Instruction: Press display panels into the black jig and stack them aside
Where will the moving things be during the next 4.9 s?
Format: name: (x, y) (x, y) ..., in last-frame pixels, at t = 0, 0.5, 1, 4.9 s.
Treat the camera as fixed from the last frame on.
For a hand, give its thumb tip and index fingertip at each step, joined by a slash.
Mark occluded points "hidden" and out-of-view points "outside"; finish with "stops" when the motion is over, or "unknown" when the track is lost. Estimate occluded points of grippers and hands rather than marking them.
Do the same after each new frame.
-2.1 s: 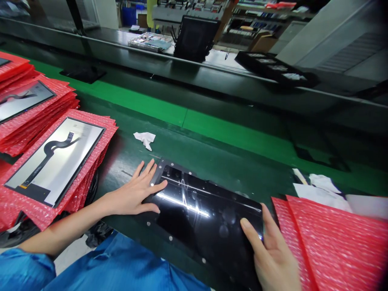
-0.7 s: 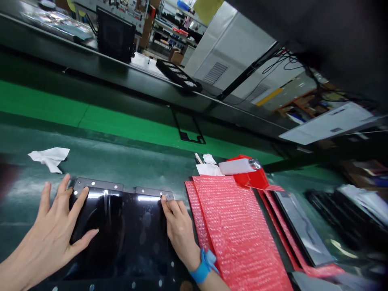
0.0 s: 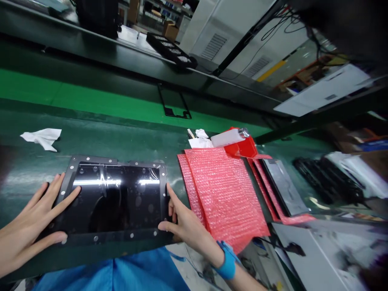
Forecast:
glossy black display panel: (114, 198) (113, 197) (120, 198) outside
left hand: (67, 224)/(76, 191) (77, 215)/(83, 188) (79, 238)/(65, 192) (80, 242)/(93, 222)
right hand: (163, 222)/(170, 183) (166, 203)/(164, 185) (139, 175)/(124, 162) unknown

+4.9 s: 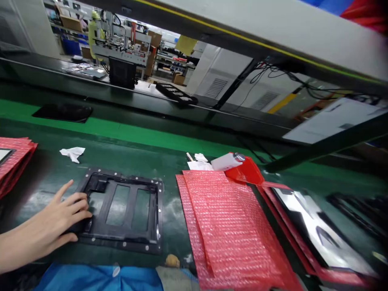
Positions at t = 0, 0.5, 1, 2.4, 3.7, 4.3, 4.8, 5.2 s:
left hand: (82, 234)/(95, 218) (82, 228)/(97, 212) (81, 208)/(90, 187) (82, 200)/(90, 180) (82, 202)/(94, 184) (86, 213)/(94, 184) (100, 203)/(98, 175) (97, 188)/(97, 175)

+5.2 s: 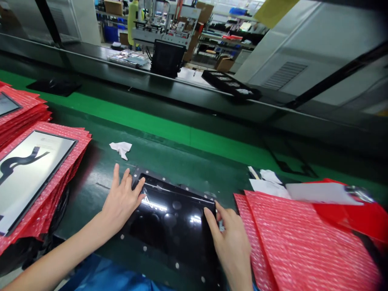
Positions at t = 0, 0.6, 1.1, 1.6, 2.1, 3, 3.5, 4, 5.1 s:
glossy black display panel: (173, 222) (170, 220) (166, 218) (167, 220) (163, 214) (171, 223) (171, 223) (169, 221) (171, 210)
left hand: (143, 192)/(144, 177) (138, 192)/(143, 177) (140, 194)/(147, 176) (133, 206)/(139, 182) (125, 217)/(136, 193) (131, 187)/(137, 170) (130, 189)/(137, 171) (135, 195)/(141, 177) (130, 188)/(144, 175)
right hand: (210, 210)/(213, 204) (227, 223)/(219, 205) (218, 218)/(205, 200) (223, 256)/(230, 229) (206, 271)/(222, 220) (207, 259)/(216, 222) unknown

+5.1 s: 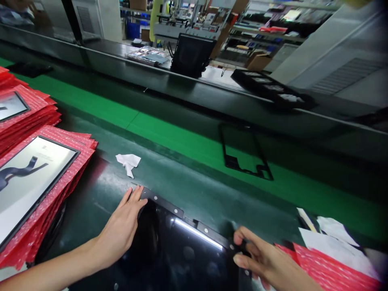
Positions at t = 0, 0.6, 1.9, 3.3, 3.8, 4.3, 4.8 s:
glossy black display panel: (179, 255) (177, 271) (172, 266) (185, 226) (184, 231) (198, 221) (204, 229)
left hand: (131, 214)/(149, 201) (140, 220)/(147, 203) (120, 251)/(128, 222) (164, 234)/(165, 210) (165, 240)/(164, 221) (180, 225)/(176, 223) (180, 227)/(180, 221)
right hand: (235, 252)/(238, 244) (245, 254)/(241, 247) (204, 229)/(194, 214) outside outside outside outside

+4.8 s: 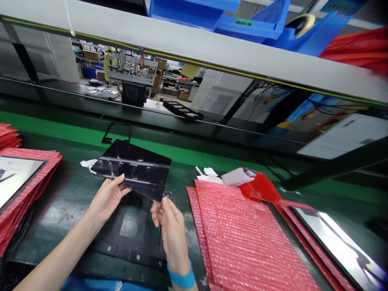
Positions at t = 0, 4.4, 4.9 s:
glossy black display panel: (133, 169) (99, 131) (99, 131)
left hand: (125, 175)/(124, 172) (97, 237)/(107, 225) (99, 248)/(111, 220)

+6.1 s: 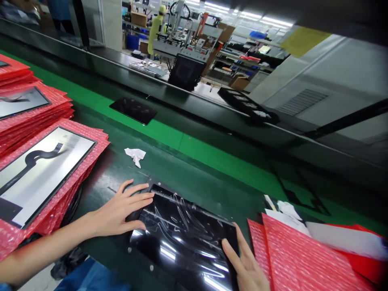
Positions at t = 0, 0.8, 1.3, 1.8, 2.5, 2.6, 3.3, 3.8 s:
glossy black display panel: (185, 241) (184, 240) (186, 246) (188, 243) (181, 238) (178, 238) (174, 233) (176, 234)
left hand: (142, 226)/(155, 199) (143, 224)/(154, 199) (140, 209)/(152, 195) (142, 228)/(155, 202) (140, 230)/(153, 200) (140, 229)/(153, 200) (154, 203)/(164, 182) (151, 207)/(159, 184)
right hand: (225, 241)/(235, 224) (222, 237)/(233, 225) (219, 237)/(236, 229) (219, 237)/(239, 236) (220, 246)/(227, 233) (220, 245)/(225, 231) (231, 250)/(219, 223) (236, 269)/(219, 242)

